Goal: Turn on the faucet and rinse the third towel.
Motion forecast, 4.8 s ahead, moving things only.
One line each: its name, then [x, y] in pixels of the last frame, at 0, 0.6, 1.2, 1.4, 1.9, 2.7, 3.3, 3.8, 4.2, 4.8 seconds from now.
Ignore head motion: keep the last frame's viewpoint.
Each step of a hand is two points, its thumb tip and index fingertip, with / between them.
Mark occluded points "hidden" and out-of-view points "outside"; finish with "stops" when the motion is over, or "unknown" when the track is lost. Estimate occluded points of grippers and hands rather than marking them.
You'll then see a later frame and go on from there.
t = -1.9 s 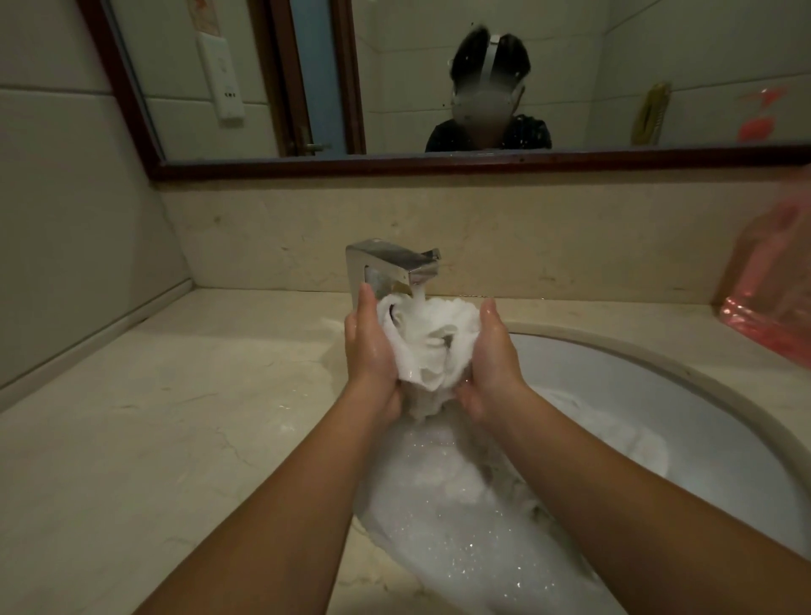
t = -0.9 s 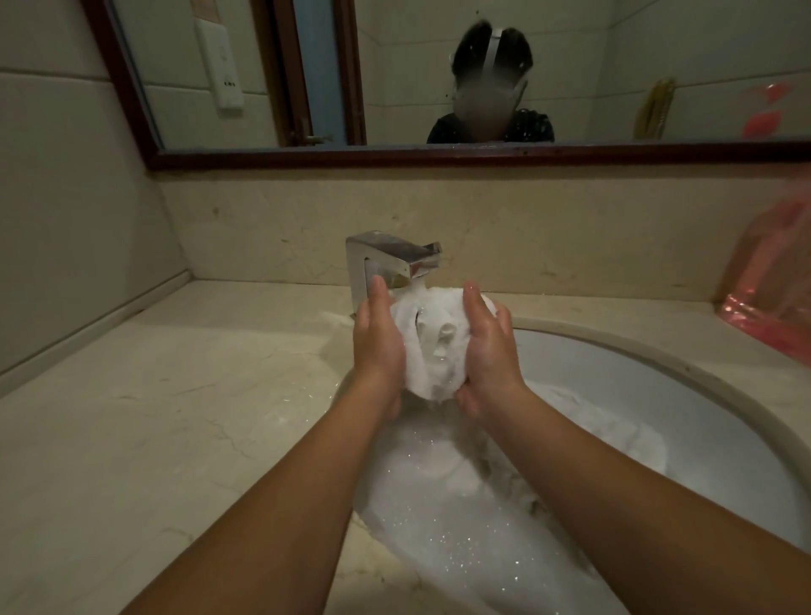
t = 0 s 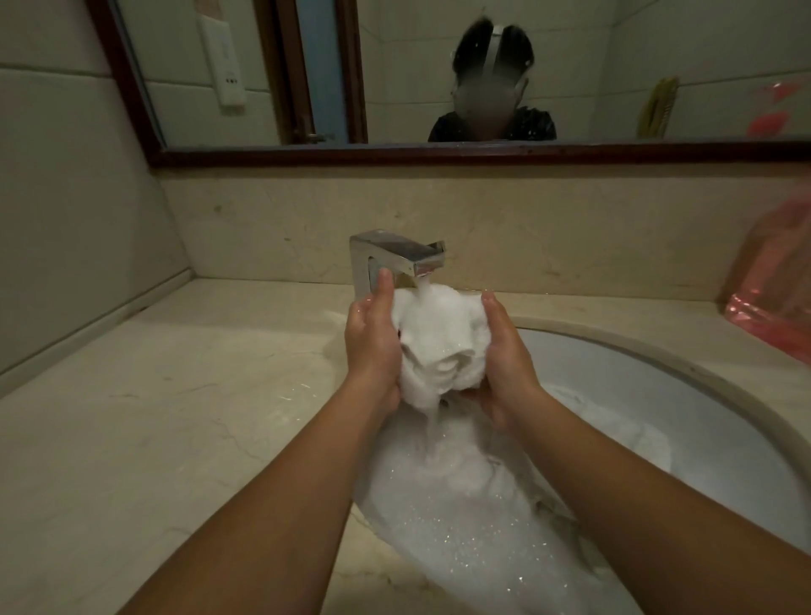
white towel: [441, 340] [439, 352] [445, 349] [446, 349] [445, 350] [434, 351] [442, 353] [443, 358] [439, 357] [468, 345]
left hand: [392, 268]/[400, 298] [407, 269]/[436, 310] [409, 272]/[421, 290] [396, 272]/[421, 298] [378, 275]/[396, 285] [360, 278]/[405, 316] [392, 271]/[447, 306] [381, 279]/[410, 307] [376, 277]/[415, 316] [405, 291]/[481, 337]
right hand: [483, 281]/[459, 308] [458, 291]/[459, 295] [464, 288]/[447, 314] [464, 272]/[464, 313] [481, 283]/[452, 309] [480, 293]/[428, 325] [458, 275]/[443, 304] [451, 309]/[441, 337] [484, 310]/[419, 347] [495, 285]/[466, 308]

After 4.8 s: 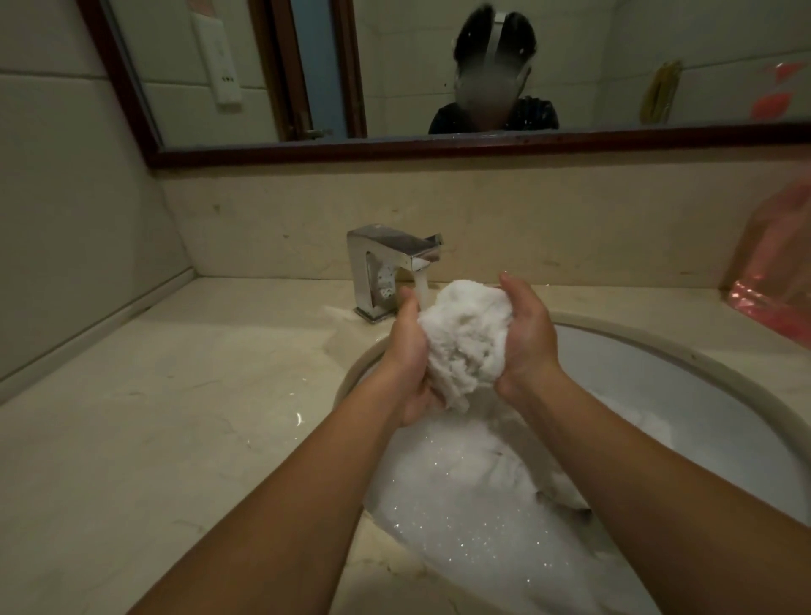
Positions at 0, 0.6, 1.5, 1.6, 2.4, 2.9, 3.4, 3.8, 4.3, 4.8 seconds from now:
white towel: [466, 337] [461, 335] [439, 344] [439, 339] [430, 339] [434, 345] [437, 340] [436, 348] stops
left hand: [403, 285]/[479, 329] [405, 272]/[425, 296] [397, 270]/[425, 289] [394, 280]/[441, 297] [382, 276]/[421, 289] [388, 265]/[422, 285] [411, 273]/[424, 297] [392, 278]/[412, 299] [385, 271]/[396, 285] [379, 275]/[396, 284]
right hand: [492, 277]/[465, 301] [474, 293]/[447, 304] [450, 284]/[456, 292] [461, 287]/[463, 304] [457, 278]/[443, 309] [455, 279]/[458, 289] [458, 277]/[452, 294] [463, 290]/[476, 302] [471, 281]/[466, 289] [461, 286]/[461, 290]

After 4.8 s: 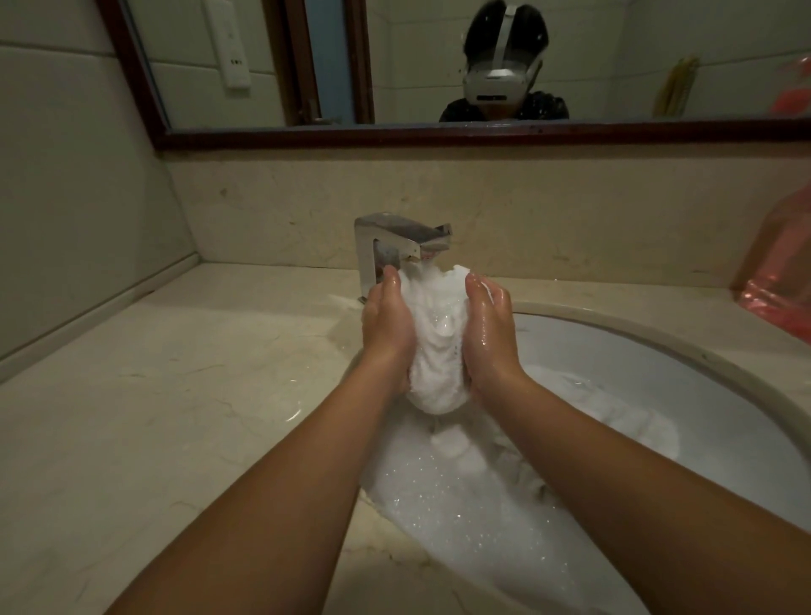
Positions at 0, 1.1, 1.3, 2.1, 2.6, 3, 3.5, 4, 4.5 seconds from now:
left hand: [386, 262]/[402, 274] [380, 263]/[389, 270] [399, 253]/[402, 262] [376, 264]/[407, 282] [375, 268]/[417, 276] [369, 263]/[384, 273] [384, 266]/[397, 275] [382, 265]/[413, 275] [381, 265]/[416, 276]
right hand: [469, 277]/[469, 281] [464, 275]/[464, 279] [466, 272]/[468, 271] [467, 271]/[466, 280] [476, 278]/[471, 280] [460, 272]/[452, 270] [469, 274]/[473, 275] stops

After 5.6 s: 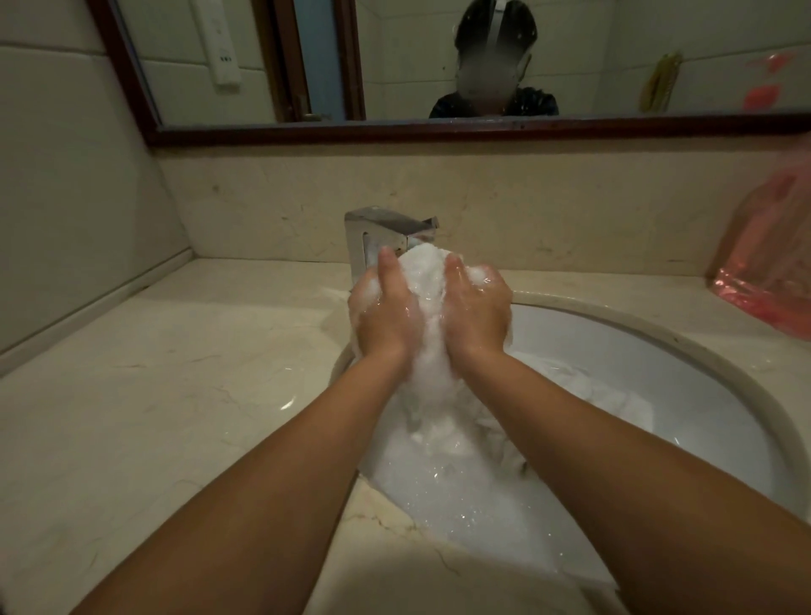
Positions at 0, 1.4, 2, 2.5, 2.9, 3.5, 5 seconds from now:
white towel: [430, 317] [435, 327] [431, 332] [445, 334] [441, 328] [434, 336] [433, 328]
left hand: [379, 244]/[412, 269] [397, 259]/[436, 283] [386, 242]/[407, 274] [426, 246]/[435, 277] [419, 239]/[435, 280] [363, 260]/[410, 281] [373, 275]/[428, 286]
right hand: [457, 249]/[450, 276] [459, 280]/[455, 289] [454, 297]/[444, 296] [444, 258]/[441, 282] [448, 265]/[447, 287] [466, 273]/[481, 294] [460, 274]/[459, 271]

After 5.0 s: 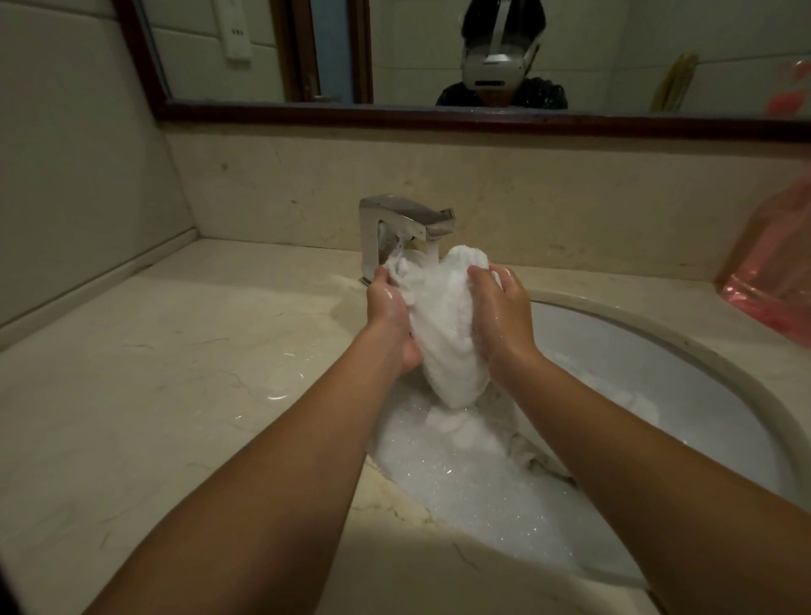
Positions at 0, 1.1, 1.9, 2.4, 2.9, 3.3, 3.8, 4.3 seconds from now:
left hand: [388, 264]/[442, 279] [399, 257]/[449, 290] [414, 242]/[426, 285] [377, 242]/[417, 275] [421, 243]/[435, 287] [395, 239]/[418, 279] [416, 246]/[467, 297] [418, 252]/[440, 292]
right hand: [476, 267]/[474, 264] [479, 277]/[476, 271] [451, 258]/[448, 281] [475, 265]/[485, 276] [480, 263]/[490, 273] [480, 252]/[461, 292] [498, 262]/[499, 270] [458, 258]/[481, 261]

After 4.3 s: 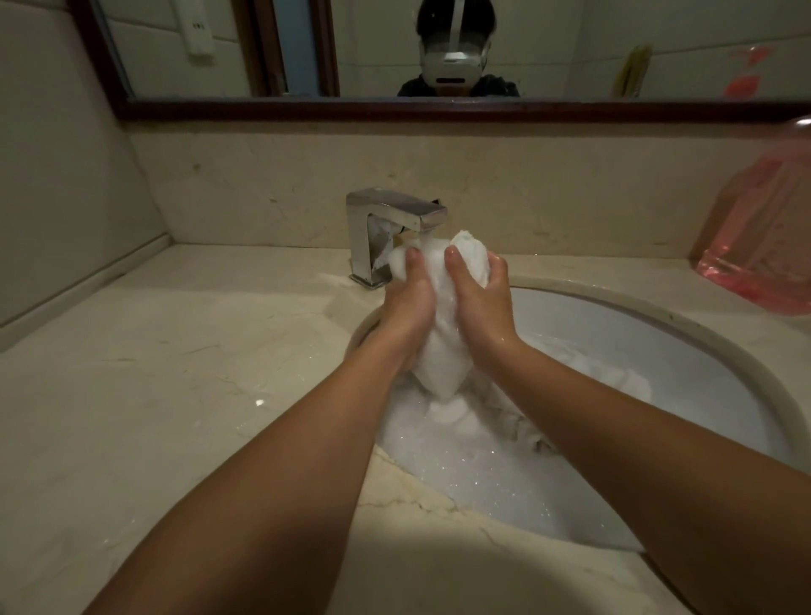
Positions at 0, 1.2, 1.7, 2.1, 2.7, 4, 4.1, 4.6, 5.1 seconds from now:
white towel: [442, 314] [450, 282] [450, 299] [447, 300] [434, 302] [440, 315] [443, 308] [446, 312] [441, 305]
left hand: [411, 244]/[433, 283] [417, 242]/[461, 269] [420, 235]/[432, 256] [407, 229]/[408, 265] [371, 233]/[388, 257] [386, 231]/[410, 267] [381, 229]/[408, 257] [397, 224]/[443, 272] [385, 232]/[429, 254]
right hand: [452, 247]/[472, 250] [487, 249]/[427, 307] [472, 242]/[433, 274] [471, 227]/[436, 267] [474, 240]/[437, 269] [455, 254]/[455, 282] [472, 252]/[465, 277] [482, 237]/[464, 263] [487, 245]/[439, 270]

